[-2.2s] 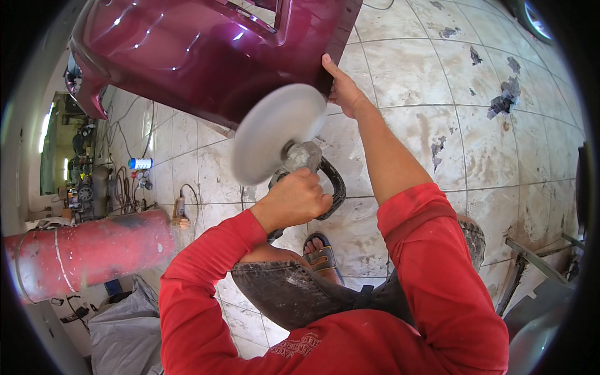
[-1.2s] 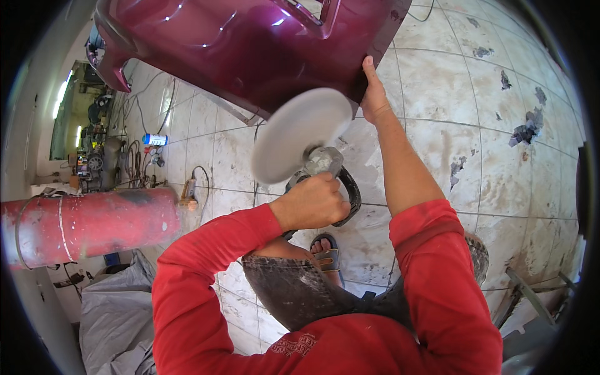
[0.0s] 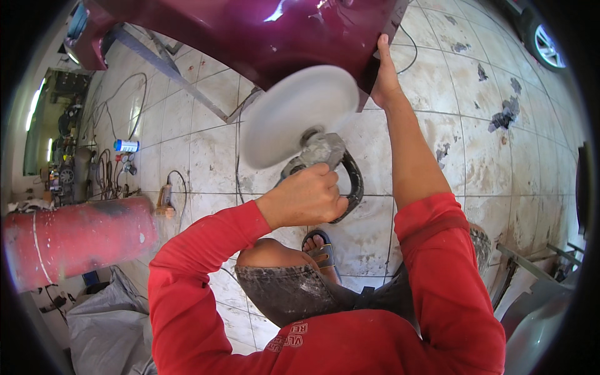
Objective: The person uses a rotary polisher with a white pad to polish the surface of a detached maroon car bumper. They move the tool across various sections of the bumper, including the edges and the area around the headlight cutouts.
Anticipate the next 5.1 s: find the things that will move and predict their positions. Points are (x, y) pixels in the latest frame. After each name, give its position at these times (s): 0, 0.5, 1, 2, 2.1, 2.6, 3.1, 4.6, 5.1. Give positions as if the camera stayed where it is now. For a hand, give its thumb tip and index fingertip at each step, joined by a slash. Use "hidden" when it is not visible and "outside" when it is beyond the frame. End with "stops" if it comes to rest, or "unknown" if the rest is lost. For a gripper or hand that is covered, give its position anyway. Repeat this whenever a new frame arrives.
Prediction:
rotary polisher with white pad: (319, 152) (264, 126) (189, 115) (216, 102) (193, 101) (87, 74) (74, 86) (155, 108) (60, 84)
left hand: (325, 206)/(320, 205) (276, 208)/(262, 209) (193, 206)/(179, 201) (232, 197)/(214, 198) (214, 196)/(196, 194) (93, 97)/(80, 122) (87, 100)/(70, 133) (170, 204)/(148, 202) (70, 97)/(53, 93)
right hand: (383, 35)/(360, 44) (387, 36)/(355, 43) (385, 36)/(357, 44) (397, 33)/(365, 41) (393, 33)/(362, 42) (405, 39)/(374, 48) (410, 44)/(388, 49) (412, 39)/(382, 49) (410, 35)/(394, 53)

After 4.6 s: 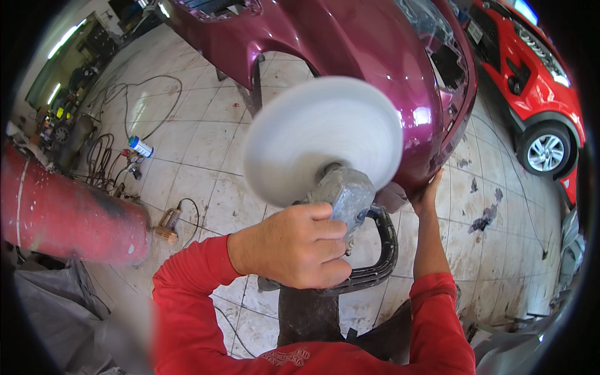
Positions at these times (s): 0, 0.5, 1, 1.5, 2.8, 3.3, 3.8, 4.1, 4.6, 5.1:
rotary polisher with white pad: (339, 192) (265, 88) (259, 93) (232, 99) (293, 114) (209, 143) (186, 126) (205, 140) (243, 121) (226, 8)
left hand: (327, 267)/(315, 264) (264, 116)/(258, 92) (244, 80)/(238, 58) (213, 81)/(196, 72) (304, 103)/(317, 57) (185, 132)/(171, 132) (155, 125)/(150, 119) (177, 145)/(171, 152) (250, 123)/(215, 122) outside
right hand: (443, 169)/(416, 165) (441, 162)/(421, 168) (265, 206)/(259, 167) (235, 223)/(242, 178) (300, 252)/(267, 200) (232, 252)/(232, 208) (202, 215)/(214, 172) (218, 227)/(228, 184) (238, 241)/(245, 186) (236, 84)/(239, 88)

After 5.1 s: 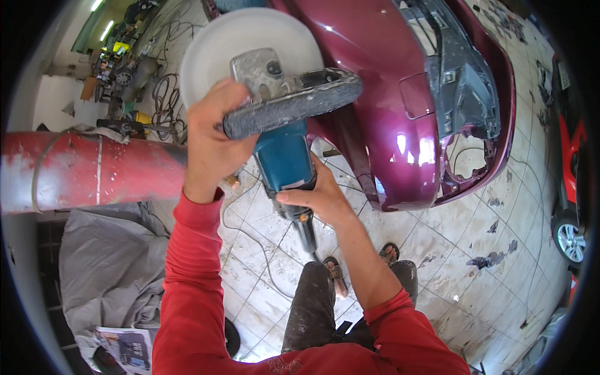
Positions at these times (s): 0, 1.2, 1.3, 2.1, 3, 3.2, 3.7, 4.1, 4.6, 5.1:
rotary polisher with white pad: (270, 111) (269, 107) (274, 115) (304, 90) outside outside outside outside outside outside
left hand: (255, 126)/(247, 104) (248, 125)/(234, 99) (255, 143)/(241, 116) (297, 114)/(291, 89) outside outside outside outside outside outside
right hand: (277, 198)/(287, 158) (266, 192)/(292, 177) (270, 210)/(294, 191) (274, 183)/(305, 175) (249, 4)/(292, 45) (280, 49)/(313, 87) outside/(282, 29) outside outside outside/(258, 45)

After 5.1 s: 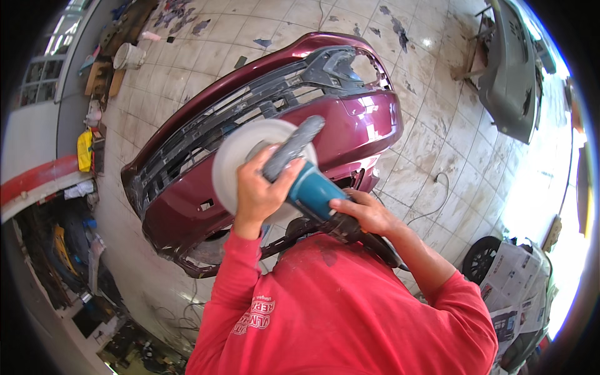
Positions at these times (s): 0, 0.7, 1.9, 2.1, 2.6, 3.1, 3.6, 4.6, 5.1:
rotary polisher with white pad: (286, 176) (310, 159) (331, 142) (359, 132) (336, 145) (296, 150) (275, 164) (345, 144) (368, 147)
left hand: (299, 160)/(292, 150) (333, 142)/(322, 125) (363, 138)/(360, 106) (389, 129)/(390, 102) (371, 140)/(373, 105) (360, 169)/(358, 111) (293, 182)/(295, 131) (364, 152)/(374, 119) (403, 153)/(407, 124)
right hand: (332, 201)/(335, 199) (351, 184)/(344, 196) (375, 177)/(359, 182) (399, 171)/(384, 176) (399, 133)/(378, 137) (397, 111)/(373, 116) (391, 117)/(369, 124) (370, 187)/(359, 175) (394, 178)/(385, 180)

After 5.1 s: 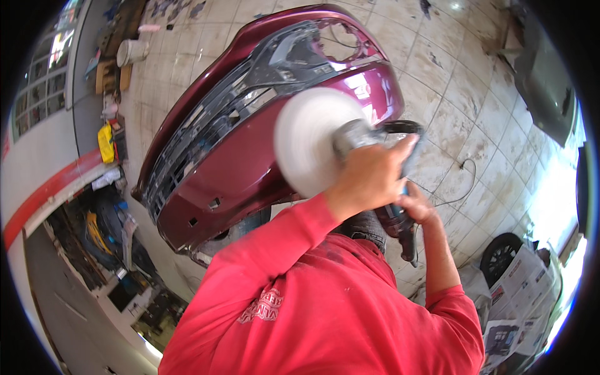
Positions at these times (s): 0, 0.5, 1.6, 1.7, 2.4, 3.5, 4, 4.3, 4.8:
rotary polisher with white pad: (361, 157) (331, 172) (341, 164) (331, 165) (415, 109) (373, 109) (241, 190) (255, 184) (230, 194)
left hand: (398, 176)/(408, 136) (365, 198)/(376, 155) (381, 197)/(382, 149) (377, 196)/(377, 149) (447, 107)/(435, 90) (416, 113)/(396, 80) (246, 209)/(225, 184) (262, 195)/(240, 169) (230, 208)/(214, 188)
right hand: (391, 196)/(388, 187) (360, 217)/(360, 199) (372, 206)/(371, 191) (368, 205)/(364, 190) (445, 125)/(435, 132) (415, 130)/(409, 129) (270, 216)/(299, 204) (287, 203)/(305, 189) (268, 205)/(291, 194)

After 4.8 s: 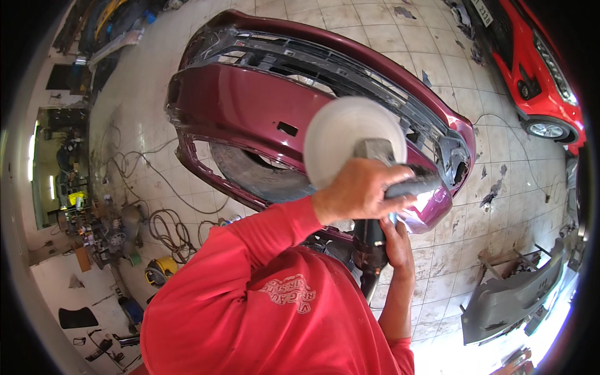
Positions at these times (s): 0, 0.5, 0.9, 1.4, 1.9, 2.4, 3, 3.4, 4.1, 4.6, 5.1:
rotary polisher with white pad: (372, 173) (228, 116) (257, 160) (324, 196) (235, 114) (352, 178) (407, 233) (417, 248) (388, 222) (416, 245) (377, 217)
left hand: (409, 204)/(409, 174) (210, 97)/(209, 88) (248, 152)/(247, 134) (339, 206)/(342, 188) (239, 107)/(241, 87) (355, 214)/(374, 199) (383, 272)/(397, 266) (401, 283)/(414, 273) (367, 267)/(379, 263) (398, 284)/(409, 273) (354, 267)/(365, 258)
right hand: (381, 214)/(377, 216) (224, 137)/(257, 155) (259, 189)/(281, 205) (323, 224)/(323, 227) (221, 144)/(247, 152) (305, 176)/(307, 166) (372, 220)/(365, 194) (396, 238)/(392, 212) (341, 209)/(338, 179) (398, 239)/(398, 214) (332, 204)/(332, 172)

